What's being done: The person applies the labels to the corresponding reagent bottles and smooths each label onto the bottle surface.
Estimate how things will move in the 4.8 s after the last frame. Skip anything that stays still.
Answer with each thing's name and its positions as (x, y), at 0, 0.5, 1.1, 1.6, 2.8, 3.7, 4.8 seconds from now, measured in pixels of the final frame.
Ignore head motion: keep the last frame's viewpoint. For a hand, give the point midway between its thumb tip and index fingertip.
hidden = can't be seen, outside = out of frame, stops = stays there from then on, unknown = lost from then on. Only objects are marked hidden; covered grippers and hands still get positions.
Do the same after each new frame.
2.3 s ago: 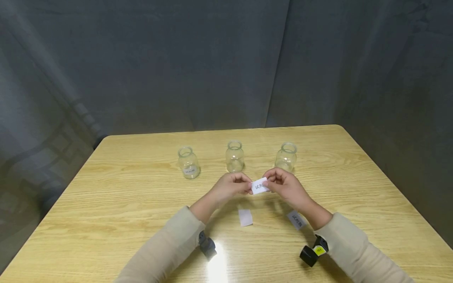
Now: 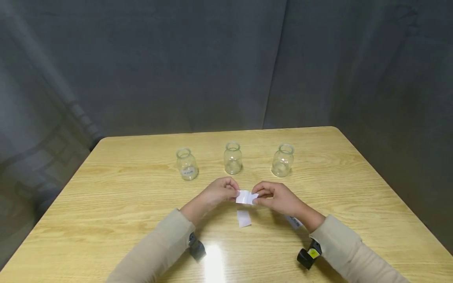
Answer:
white handwritten label: (254, 197) (248, 196) (246, 189) (244, 188) (237, 183) (237, 172) (234, 165)
blank white backing paper: (243, 197) (236, 199) (224, 211) (218, 208) (224, 202) stops
left hand: (241, 195) (236, 198) (224, 206) (219, 201) (231, 186) (234, 172) (231, 167)
right hand: (255, 200) (252, 197) (252, 191) (248, 187) (243, 181) (245, 170) (242, 165)

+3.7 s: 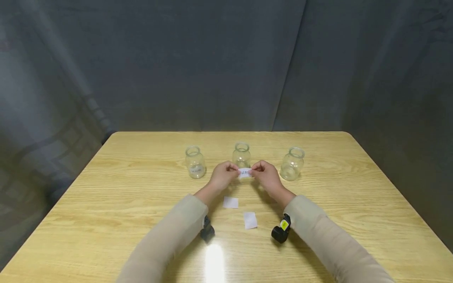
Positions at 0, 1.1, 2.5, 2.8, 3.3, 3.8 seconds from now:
left hand: (242, 173) (239, 167) (237, 163) stops
right hand: (253, 172) (250, 166) (249, 161) stops

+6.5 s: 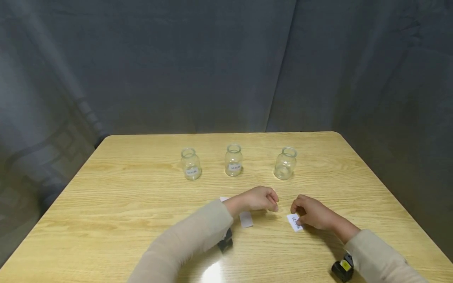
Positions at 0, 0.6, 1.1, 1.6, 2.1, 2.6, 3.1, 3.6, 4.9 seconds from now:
white handwritten label: (295, 222) (289, 210) (280, 195) (276, 188) (275, 182) (266, 184) (263, 188) (266, 185) (266, 191)
left hand: (282, 209) (283, 209) (279, 195) (276, 188) (272, 182) (267, 192) (261, 188) (259, 184) (259, 190)
right hand: (298, 222) (296, 208) (288, 196) (281, 192) (280, 187) (274, 183) (267, 183) (267, 182) (266, 188)

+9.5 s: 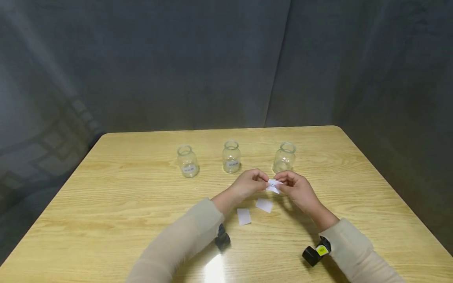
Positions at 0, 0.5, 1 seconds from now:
white handwritten label: (274, 186) (280, 179) (282, 177)
left hand: (273, 184) (280, 179) (281, 178)
right hand: (279, 184) (288, 179) (292, 177)

